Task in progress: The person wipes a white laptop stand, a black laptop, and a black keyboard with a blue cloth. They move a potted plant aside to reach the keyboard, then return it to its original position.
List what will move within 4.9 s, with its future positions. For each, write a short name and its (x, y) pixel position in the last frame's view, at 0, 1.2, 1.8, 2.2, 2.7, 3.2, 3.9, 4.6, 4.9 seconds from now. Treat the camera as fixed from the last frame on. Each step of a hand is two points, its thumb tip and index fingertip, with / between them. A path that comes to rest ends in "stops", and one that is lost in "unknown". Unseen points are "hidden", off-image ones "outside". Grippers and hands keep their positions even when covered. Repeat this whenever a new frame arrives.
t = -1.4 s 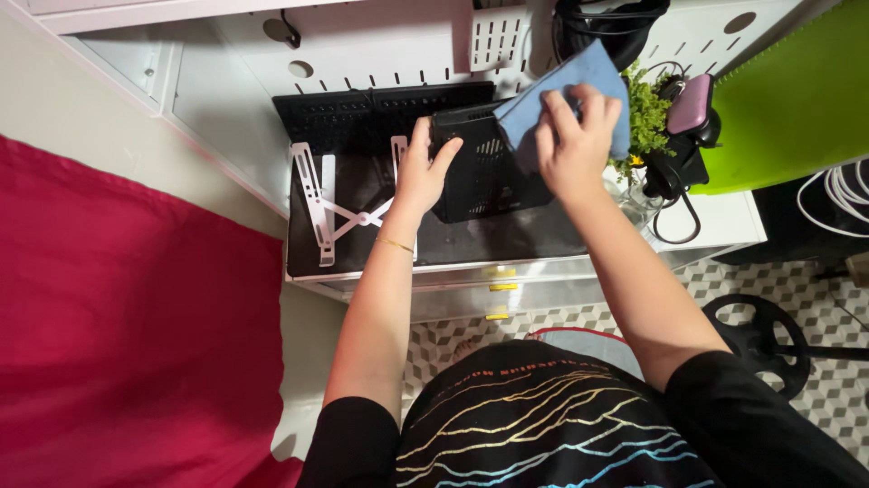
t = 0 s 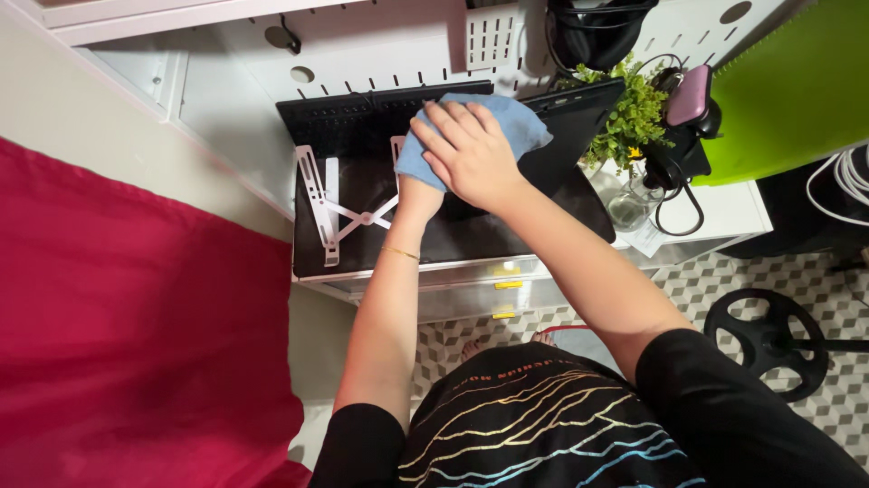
black laptop: (540, 152) (490, 174) (519, 152) (516, 149) (510, 157) (517, 149) (519, 151) (498, 211) (489, 252)
blue cloth: (482, 133) (559, 114) (508, 210) (512, 195) (575, 117) (562, 169) (579, 154) (552, 232) (541, 261)
left hand: (446, 148)/(433, 123) (455, 151)/(439, 133) (453, 154)/(437, 134) (451, 154)/(435, 135) (451, 150)/(434, 132) (448, 152)/(433, 134) (451, 154)/(437, 136) (426, 215)/(395, 200) (432, 239)/(401, 245)
right hand: (428, 155)/(419, 120) (499, 152)/(531, 107) (493, 244)/(481, 227) (506, 229)/(480, 213) (557, 142)/(570, 105) (545, 181)/(580, 151) (578, 148)/(602, 113) (558, 225)/(569, 200) (557, 265)/(558, 238)

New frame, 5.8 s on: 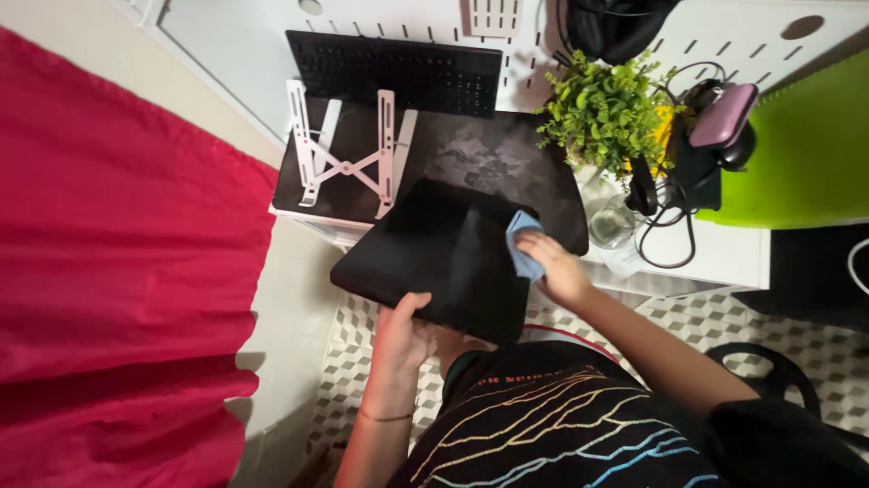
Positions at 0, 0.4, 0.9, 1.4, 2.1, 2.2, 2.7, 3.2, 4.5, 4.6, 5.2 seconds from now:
black laptop: (441, 260) (422, 277) (398, 290) (436, 244) (334, 214) (333, 195) (339, 167) (338, 178) (331, 181) stops
blue cloth: (524, 244) (534, 208) (532, 210) (521, 210) (507, 209) stops
left hand: (423, 295)/(416, 270) (387, 331)/(387, 297) (363, 348)/(356, 303) (353, 286)/(361, 250) (199, 202)/(217, 199) (205, 173)/(225, 175) (228, 128)/(247, 133) (241, 144)/(241, 139) (240, 162)/(239, 164) (237, 158)/(235, 158) (242, 201)/(243, 201)
right hand: (535, 269)/(518, 243) (547, 206)/(540, 189) (492, 169)/(506, 177) (507, 159)/(517, 192) (442, 201)/(443, 185) (431, 200)/(435, 185) (407, 205)/(412, 175) (406, 213)/(413, 185) (404, 202)/(409, 176) (405, 201)/(409, 176) (395, 202)/(416, 200)

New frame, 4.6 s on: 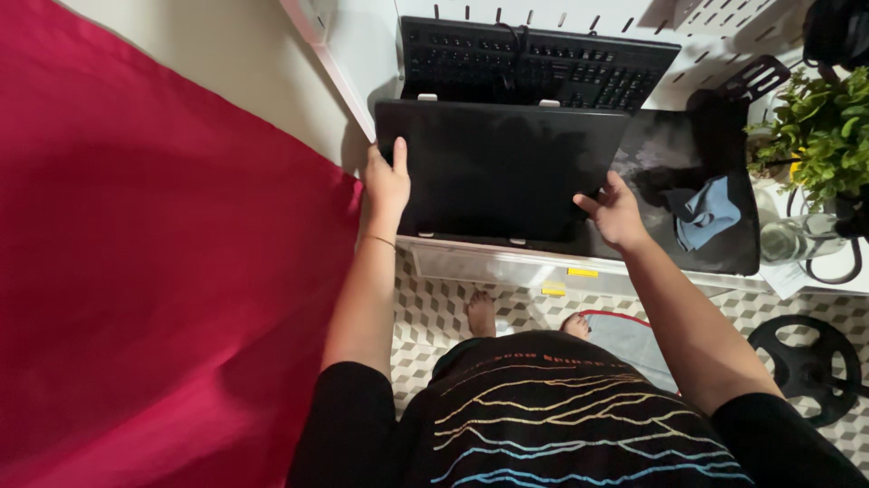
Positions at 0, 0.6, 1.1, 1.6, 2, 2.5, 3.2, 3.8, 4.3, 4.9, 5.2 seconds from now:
black laptop: (497, 171) (492, 168) (497, 164) (503, 159) (498, 156) (497, 154) (498, 149) (496, 149) (491, 149) (488, 150) (486, 143)
left hand: (399, 139)/(382, 135) (393, 190)/(384, 187) (398, 177)/(389, 186) (405, 169)/(392, 180) (403, 168)/(387, 182) (405, 173)/(381, 169) (398, 172)/(391, 162) (398, 164)/(395, 174) (394, 159)/(384, 155) (397, 164)/(367, 156) (390, 154)/(357, 148)
right hand: (577, 201)/(585, 172) (571, 202)/(590, 200) (566, 224)/(581, 226) (574, 216)/(584, 220) (565, 212)/(587, 217) (568, 212)/(581, 206) (563, 214)/(584, 196) (566, 208)/(580, 193) (562, 210)/(572, 193) (548, 246)/(603, 177) (564, 250)/(581, 174)

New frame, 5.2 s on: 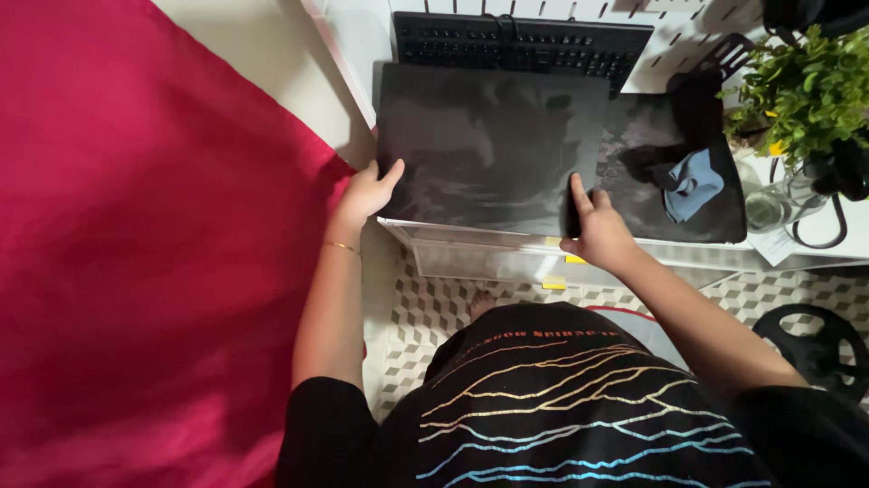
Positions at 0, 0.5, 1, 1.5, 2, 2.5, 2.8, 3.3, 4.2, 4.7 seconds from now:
black laptop: (489, 149) (488, 148) (494, 142) (481, 130) (474, 108) (480, 95) (484, 91) (490, 94) (494, 118) (492, 117)
blue cloth: (691, 186) (691, 186) (691, 186) (691, 186) (691, 186) (691, 186) (691, 186) (691, 186) (676, 212) (542, 179)
left hand: (402, 161)/(373, 159) (390, 154)/(369, 165) (334, 128)/(369, 129) (420, 191)/(374, 183) (416, 187)/(368, 188) (419, 189)/(371, 185) (417, 189)/(375, 184) (416, 199)/(379, 183) (418, 216)/(384, 198) (419, 225)/(380, 200)
right hand: (567, 249)/(579, 175) (588, 239)/(585, 176) (647, 202)/(621, 144) (659, 104)/(618, 84) (657, 22)/(644, 38) outside/(649, 27) outside/(663, 18) (690, 18)/outside (694, 204)/(693, 195) (502, 242)/(510, 198)

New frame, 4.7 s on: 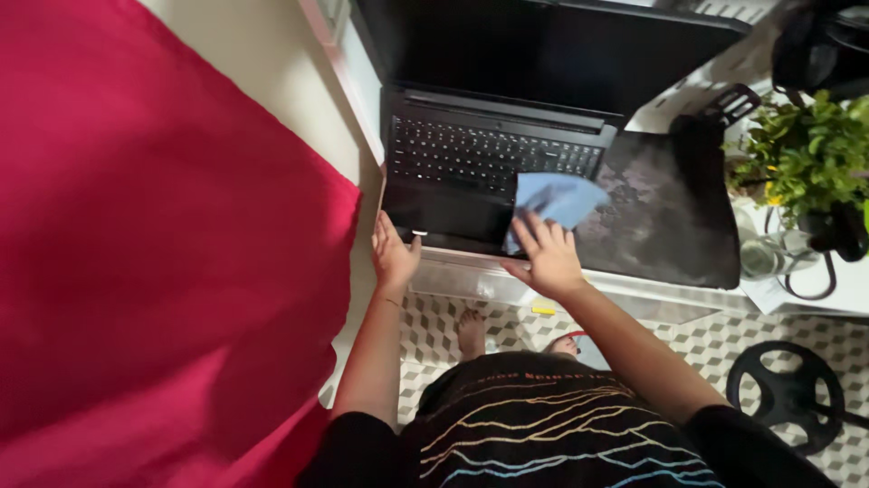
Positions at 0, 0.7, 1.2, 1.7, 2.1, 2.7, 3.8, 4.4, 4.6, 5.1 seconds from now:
black laptop: (500, 129) (506, 137) (498, 134) (499, 135) (524, 131) (531, 117) (508, 130) (495, 129) (501, 135) (510, 135)
blue cloth: (554, 205) (482, 210) (546, 224) (562, 212) (469, 140) (484, 130) (421, 151) (401, 174) (414, 203) (470, 221)
left hand: (418, 238)/(378, 210) (422, 242)/(383, 212) (421, 243)/(381, 211) (422, 244)/(380, 213) (423, 247)/(379, 215) (423, 252)/(380, 220) (428, 270)/(384, 243) (411, 275)/(381, 242) (413, 275)/(383, 242) (420, 266)/(392, 232)
right hand: (508, 266)/(518, 221) (451, 240)/(447, 224) (524, 241)/(530, 219) (528, 239)/(521, 217) (451, 195)/(438, 163) (458, 173)/(455, 141) (414, 207)/(390, 163) (398, 224)/(370, 191) (408, 243)/(378, 223) (454, 260)/(434, 238)

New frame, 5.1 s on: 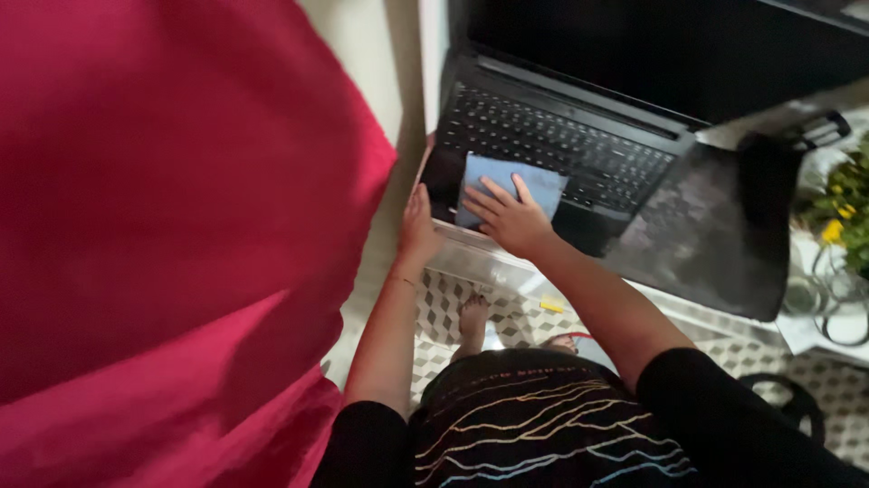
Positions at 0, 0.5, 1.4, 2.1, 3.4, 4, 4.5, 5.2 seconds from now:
blue cloth: (511, 192) (596, 237) (607, 198) (565, 168) (533, 167) (489, 147) (570, 177) (512, 164)
left hand: (439, 228)/(418, 185) (449, 223)/(427, 180) (447, 211)/(427, 167) (453, 213)/(432, 168) (447, 215)/(427, 168) stops
right hand: (483, 229)/(468, 202) (561, 267)/(557, 235) (567, 208)/(558, 179) (531, 184)/(520, 159) (504, 182)/(495, 160) (461, 160)/(455, 137) (539, 190)/(534, 172) (492, 166)/(486, 142)

